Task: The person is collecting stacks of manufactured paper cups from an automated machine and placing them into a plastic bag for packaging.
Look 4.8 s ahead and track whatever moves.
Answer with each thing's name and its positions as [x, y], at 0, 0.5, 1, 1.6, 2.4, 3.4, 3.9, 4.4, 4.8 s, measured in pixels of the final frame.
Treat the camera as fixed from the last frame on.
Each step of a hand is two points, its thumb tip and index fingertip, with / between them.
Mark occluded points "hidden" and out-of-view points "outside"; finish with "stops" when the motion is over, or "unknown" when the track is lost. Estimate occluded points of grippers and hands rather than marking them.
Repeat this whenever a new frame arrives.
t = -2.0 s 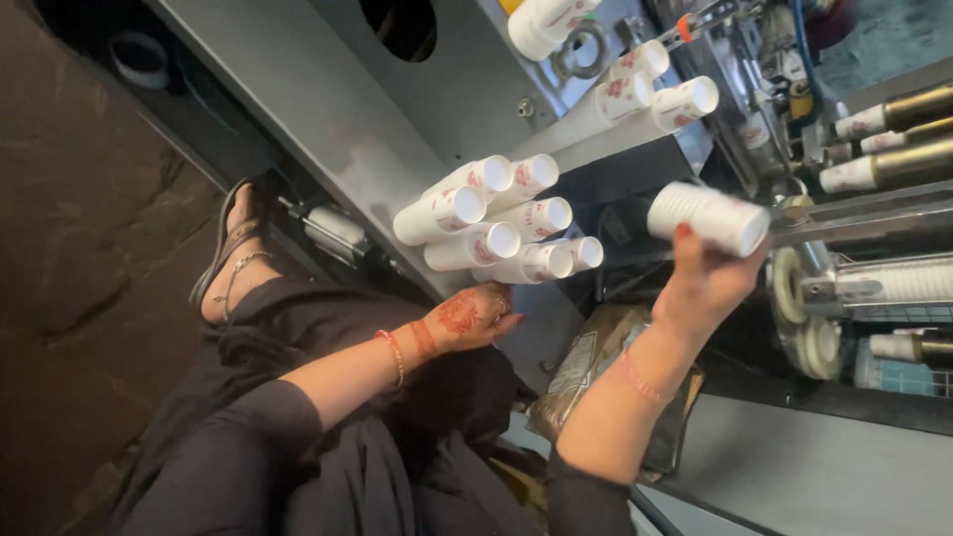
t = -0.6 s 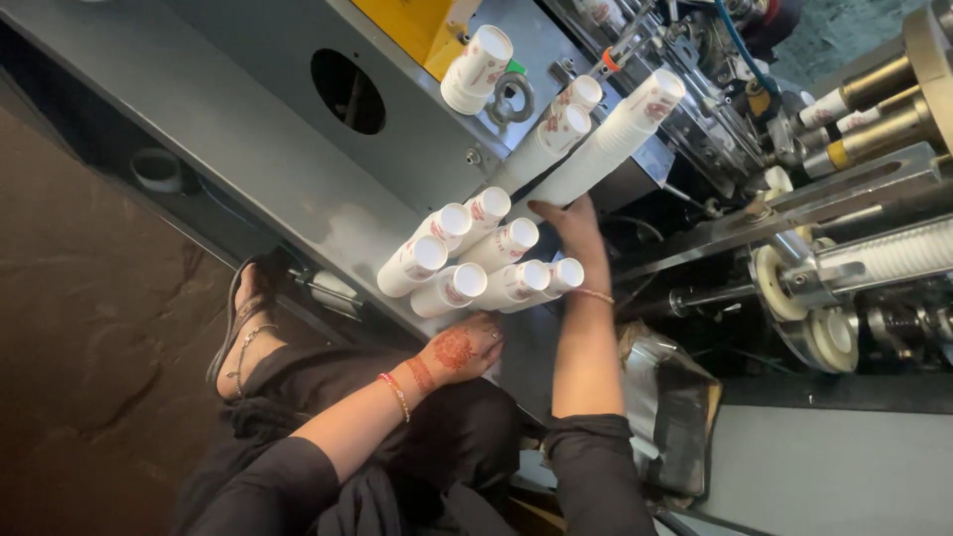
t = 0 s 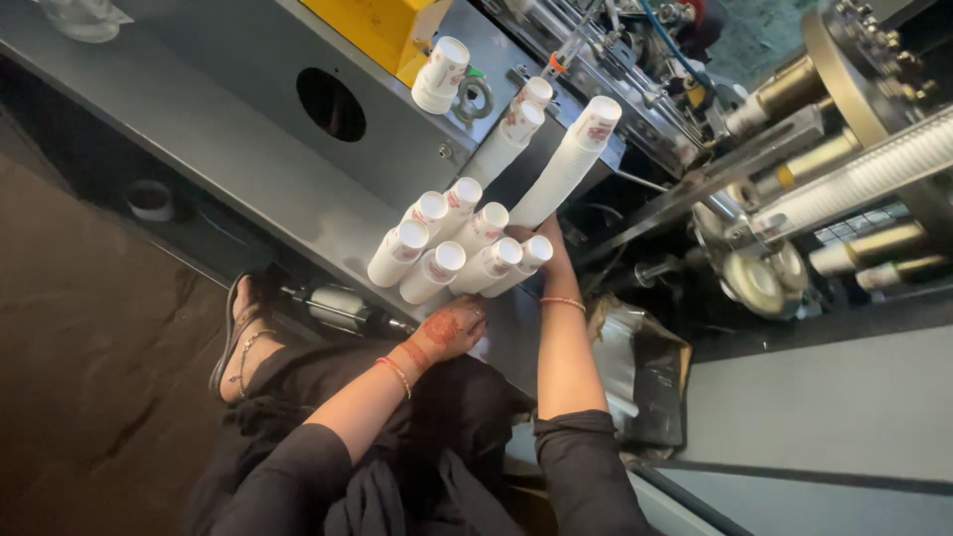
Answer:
tall stack of paper cups: [566, 167] [576, 240] [526, 337] [519, 310] [533, 310] [482, 311] [475, 313] [462, 312] [462, 312]
short stack of paper cups: hidden hidden hidden hidden hidden hidden hidden [548, 272] [549, 117]
left hand: [484, 327]/[481, 325] [479, 330]/[476, 329] [487, 379]/[480, 347] [428, 343]/[419, 336] [458, 330]/[448, 346] [432, 340]/[427, 342] [447, 329]/[437, 339] [450, 368]/[432, 375] [445, 392]/[436, 388]
right hand: [507, 225]/[525, 198] [521, 306]/[541, 269] [488, 378]/[499, 332] [468, 329]/[487, 289] [477, 325]/[496, 290] [444, 342]/[456, 311] [457, 333]/[471, 292] [521, 291]/[549, 250] [521, 134]/[548, 107]

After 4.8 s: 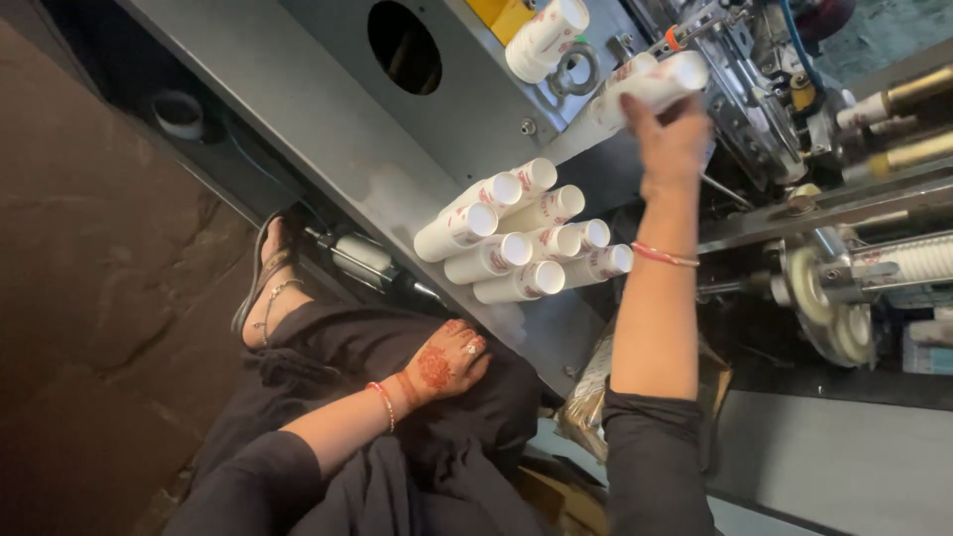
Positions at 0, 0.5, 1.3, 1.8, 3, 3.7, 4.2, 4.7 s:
tall stack of paper cups: [588, 128] [631, 155] [721, 155] [744, 308] [580, 293] [582, 285] [615, 334] [512, 302]
left hand: [488, 360]/[479, 354] [483, 354]/[476, 352] [483, 340]/[474, 344] [521, 314]/[514, 313] [473, 311]/[465, 293] [499, 304]/[486, 322] [503, 317]/[494, 319] [460, 326]/[457, 322]
right hand: [624, 100]/[660, 72] [618, 165]/[662, 115] [620, 195]/[638, 177] [627, 321]/[652, 289] [534, 308]/[566, 275] [523, 302]/[550, 273] [555, 338]/[595, 311] [479, 320]/[495, 303]

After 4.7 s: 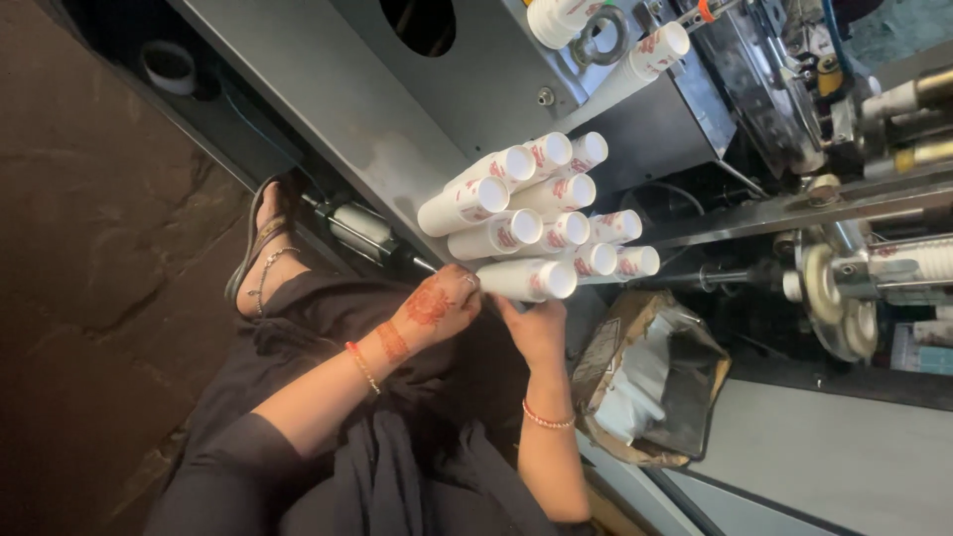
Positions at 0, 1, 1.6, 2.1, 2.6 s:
tall stack of paper cups: [526, 280] [545, 268] [523, 256] stops
left hand: [476, 301]/[473, 296] [517, 283]/[505, 299] [484, 338]/[494, 320] [449, 331]/[461, 302] [444, 332]/[453, 295]
right hand: [495, 296]/[512, 279] [546, 273]/[573, 245] [678, 23]/[706, 0] unknown

